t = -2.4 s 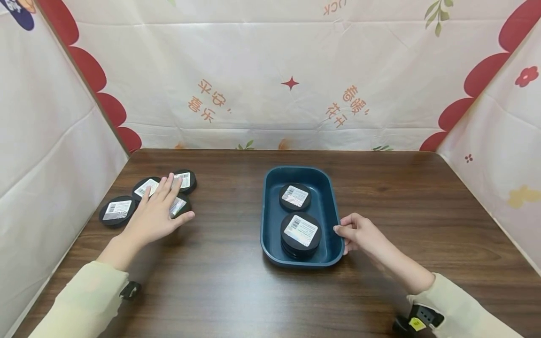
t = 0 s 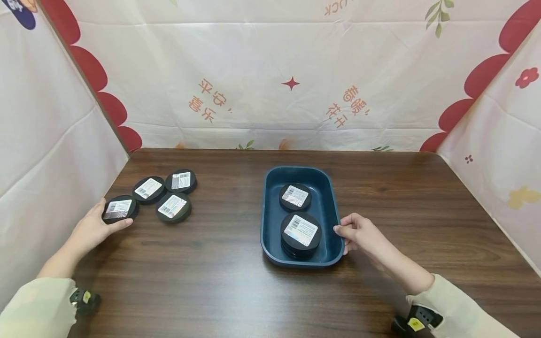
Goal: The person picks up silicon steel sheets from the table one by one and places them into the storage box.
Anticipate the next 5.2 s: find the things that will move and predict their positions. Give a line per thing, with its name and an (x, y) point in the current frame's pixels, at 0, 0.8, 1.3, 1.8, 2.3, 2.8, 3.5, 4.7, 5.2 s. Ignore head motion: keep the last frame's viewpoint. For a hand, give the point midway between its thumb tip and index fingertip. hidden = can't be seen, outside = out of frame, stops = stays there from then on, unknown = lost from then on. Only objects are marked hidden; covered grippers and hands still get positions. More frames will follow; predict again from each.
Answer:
black round disc with white label: (120, 209) (120, 212) (120, 214) (125, 206) (135, 204) (151, 200) (170, 196) (215, 185) (226, 185)
left hand: (125, 207) (126, 213) (126, 215) (134, 206) (146, 203) (160, 198) (181, 194) (225, 185) (237, 185)

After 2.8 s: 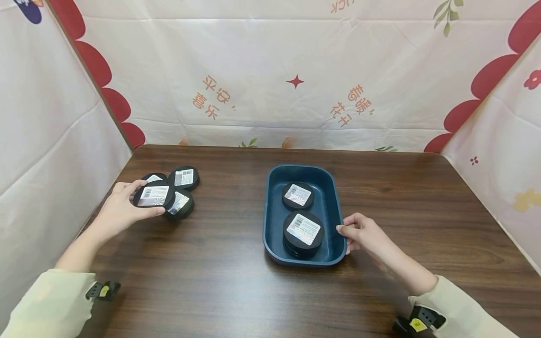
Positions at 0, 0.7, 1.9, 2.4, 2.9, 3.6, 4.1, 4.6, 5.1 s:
black round disc with white label: (155, 196) (174, 193) (218, 183) (230, 183) (244, 184) (271, 182) (283, 182) (291, 186) (295, 188)
left hand: (163, 194) (184, 191) (228, 183) (240, 183) (255, 183) (280, 180) (292, 180) (299, 183) (304, 185)

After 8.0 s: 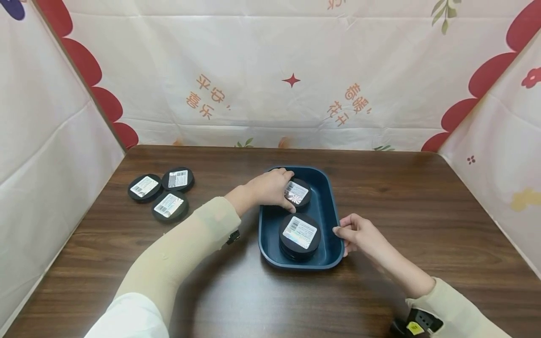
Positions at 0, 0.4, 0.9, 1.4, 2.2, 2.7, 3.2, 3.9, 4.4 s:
left hand: (303, 191) (303, 191) (305, 185) (296, 183) (267, 181) (245, 178) (221, 178) (187, 178) (164, 177)

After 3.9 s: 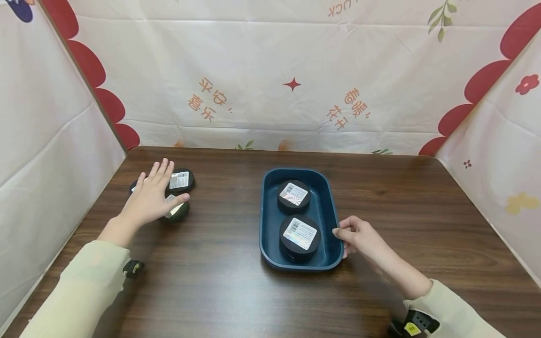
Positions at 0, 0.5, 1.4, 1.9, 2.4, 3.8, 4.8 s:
black round disc with white label: (134, 189) (134, 189) (134, 189) (147, 188) (146, 187) (142, 191) (124, 193)
left hand: (188, 179) (165, 178) (147, 185) (151, 187) (151, 186) (152, 192) (133, 190)

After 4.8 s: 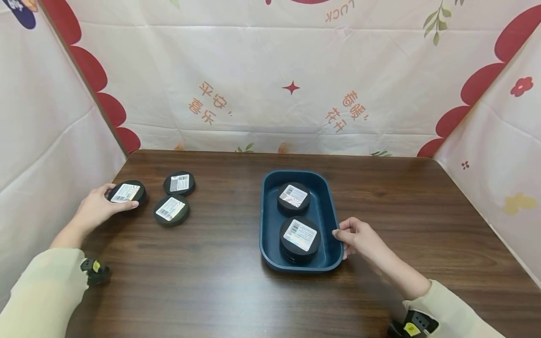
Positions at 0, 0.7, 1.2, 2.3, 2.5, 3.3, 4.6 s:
black round disc with white label: (127, 194) (141, 188) (157, 186) (193, 188) (203, 188) (238, 191) (284, 186)
left hand: (134, 193) (150, 188) (166, 186) (203, 188) (214, 190) (248, 191) (292, 184)

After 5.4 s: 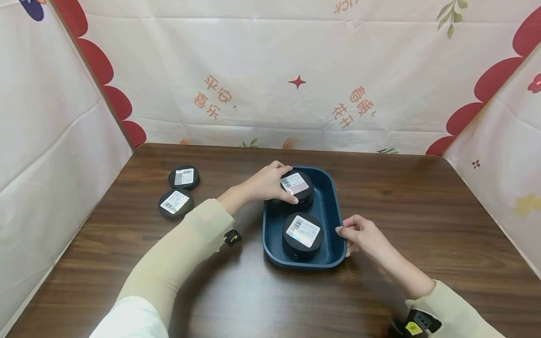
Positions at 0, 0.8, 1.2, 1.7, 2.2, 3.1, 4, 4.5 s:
left hand: (303, 183) (306, 186) (306, 186) (306, 186) (307, 187) (281, 182) (260, 187) (240, 182)

